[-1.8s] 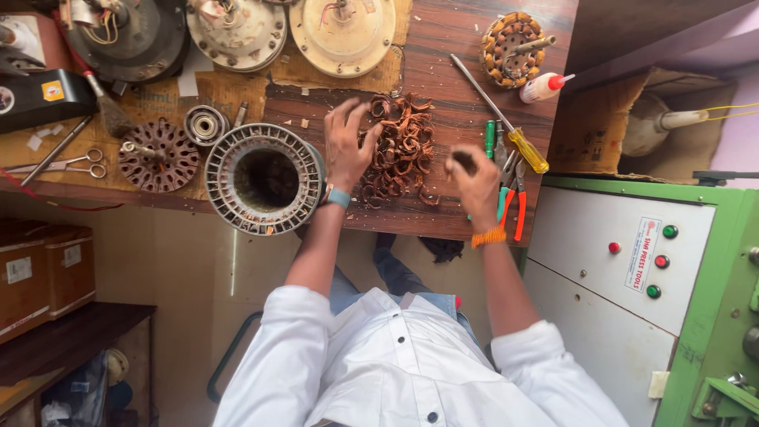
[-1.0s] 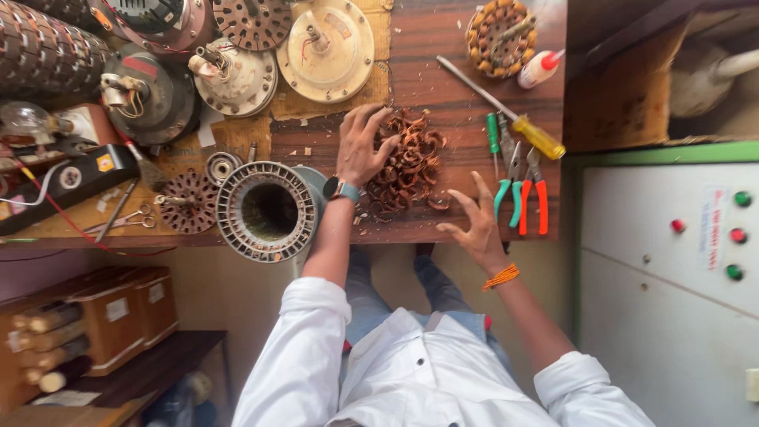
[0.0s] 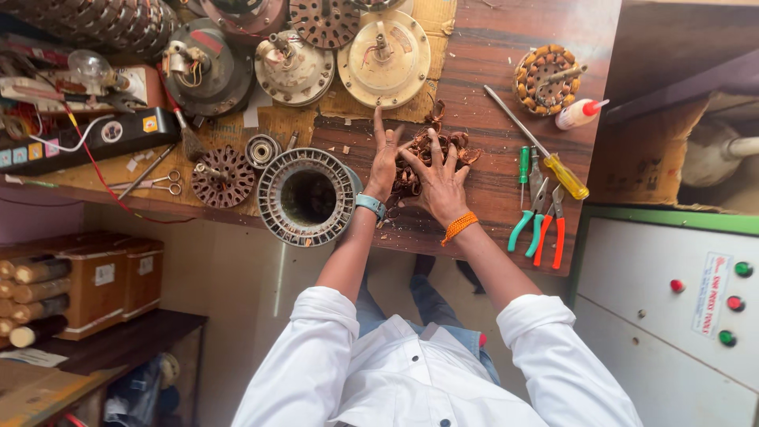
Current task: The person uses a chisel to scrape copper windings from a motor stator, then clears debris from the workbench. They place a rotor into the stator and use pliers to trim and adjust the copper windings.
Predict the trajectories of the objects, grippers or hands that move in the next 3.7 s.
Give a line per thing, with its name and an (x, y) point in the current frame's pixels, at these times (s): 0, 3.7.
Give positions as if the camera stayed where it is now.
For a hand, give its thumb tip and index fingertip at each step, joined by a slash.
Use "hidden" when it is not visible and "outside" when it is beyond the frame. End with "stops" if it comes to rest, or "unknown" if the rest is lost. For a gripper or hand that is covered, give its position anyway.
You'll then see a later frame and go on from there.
left hand: (389, 118)/(376, 92) outside
right hand: (399, 204)/(394, 142) (264, 215)/(252, 214)

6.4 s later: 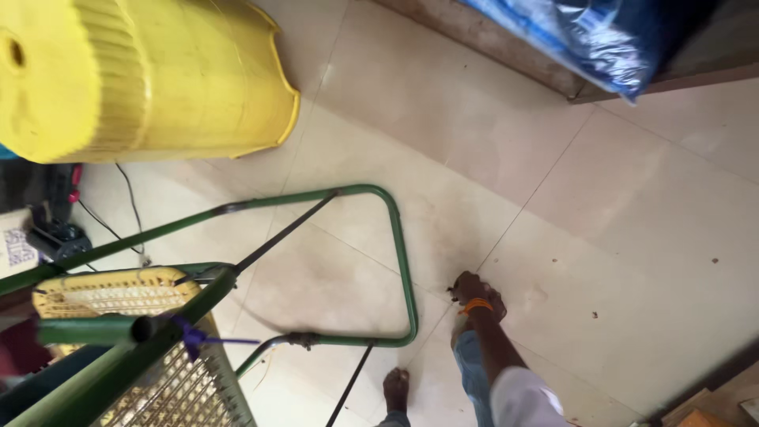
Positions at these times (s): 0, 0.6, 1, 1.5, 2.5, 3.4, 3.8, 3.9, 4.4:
left hand: outside/(338, 402) outside/(279, 402) outside outside outside outside outside outside outside
right hand: (438, 267)/(445, 274) outside outside outside outside outside outside outside outside

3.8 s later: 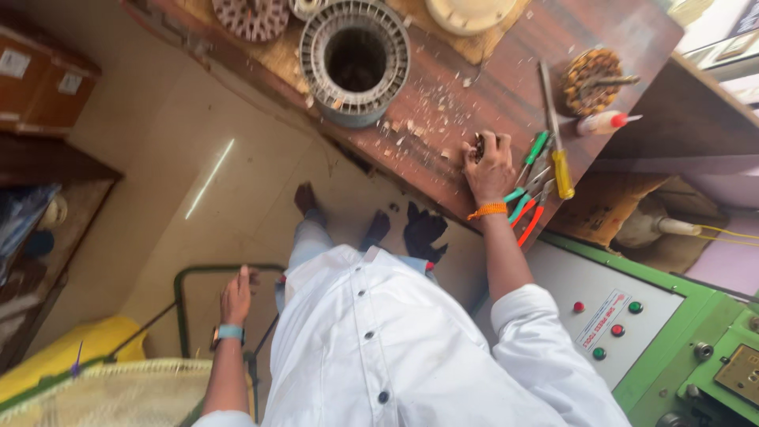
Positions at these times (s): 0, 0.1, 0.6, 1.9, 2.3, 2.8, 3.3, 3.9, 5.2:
small handful of copper scraps: (479, 146) (466, 152) (429, 190) (187, 277) (176, 237) hidden hidden hidden hidden
left hand: (247, 255)/(258, 261) (247, 252)/(257, 257) (233, 277)/(273, 268) (164, 264)/(182, 258) (156, 225)/(176, 230) (168, 150)/(160, 152) (197, 155)/(188, 149) (245, 195)/(244, 192) outside
right hand: (471, 139)/(484, 133) (463, 143)/(474, 139) (438, 166)/(428, 175) (312, 247)/(311, 239) (373, 216)/(377, 218) (278, 205)/(285, 207) (298, 209)/(305, 211) (280, 175)/(284, 177) unknown

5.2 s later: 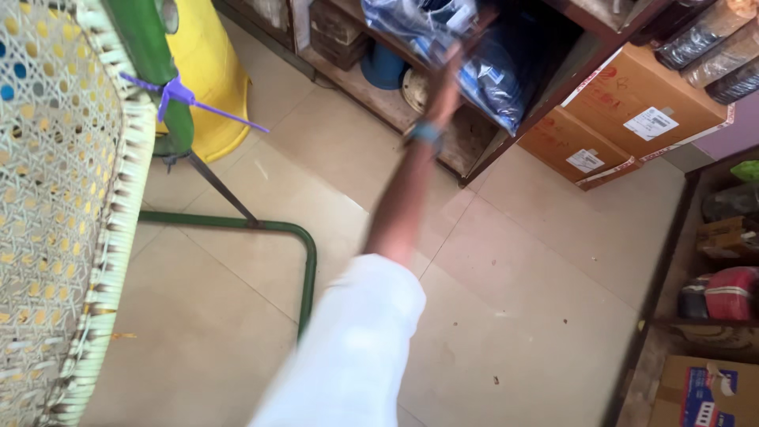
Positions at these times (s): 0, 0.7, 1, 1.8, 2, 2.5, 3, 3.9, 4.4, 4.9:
left hand: (445, 31)/(439, 21) (385, 269)/(392, 287) outside outside unknown

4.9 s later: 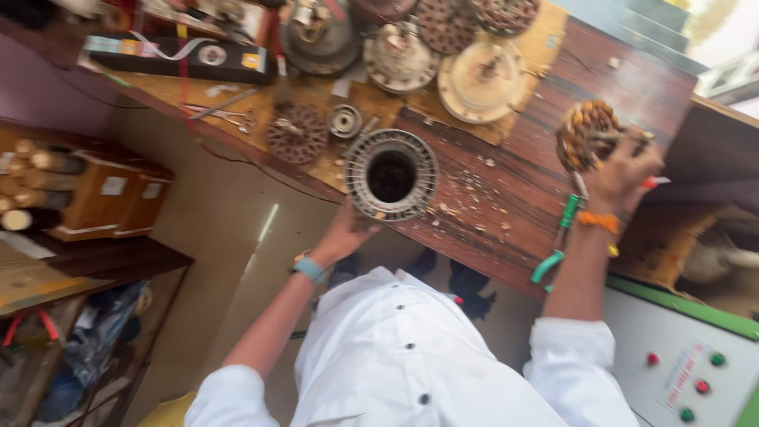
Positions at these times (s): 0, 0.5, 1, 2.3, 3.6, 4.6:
grey cylindrical housing with slotted rim: (391, 176) (435, 164) stops
copper-wound stator with shaft: (591, 136) (461, 144) (443, 138) (446, 156) (426, 161) (431, 156)
left hand: (376, 224)/(359, 187) (363, 213)/(369, 209) (331, 219)/(335, 216) (434, 185)/(451, 160) (395, 193)/(428, 171) (406, 195)/(422, 159)
right hand: (639, 118)/(621, 126) (473, 128)/(479, 129) (462, 147)/(469, 130) (510, 189)/(500, 187) (503, 203)/(495, 200) (425, 179)/(440, 159)

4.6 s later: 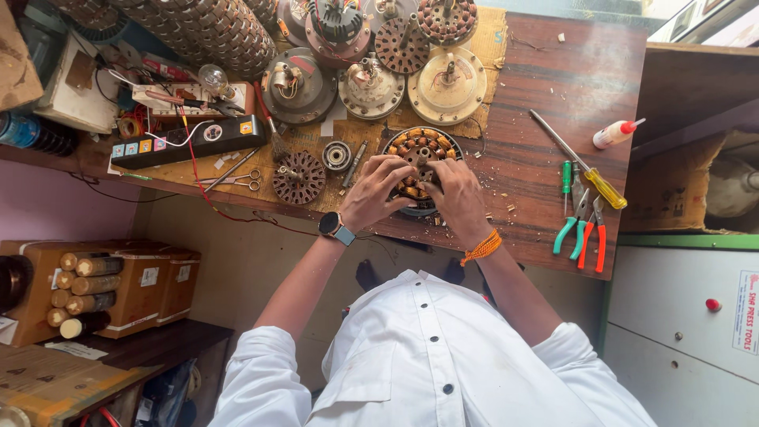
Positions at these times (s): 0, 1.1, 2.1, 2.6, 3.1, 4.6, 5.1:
copper-wound stator with shaft: (421, 165) (424, 163) (425, 164) (427, 168) (433, 170) (439, 167) (441, 176)
left hand: (408, 206)/(413, 169) (417, 204)/(423, 168) (420, 205)/(431, 178) (425, 209)/(429, 175) (447, 166)/(450, 123) (406, 129)/(445, 141) (444, 129)/(466, 157)
right hand: (420, 186)/(428, 164) (430, 180)/(436, 172) (448, 180)/(450, 192) (575, 191)/(560, 198) outside (558, 189)/(553, 184) (465, 185)/(484, 153)

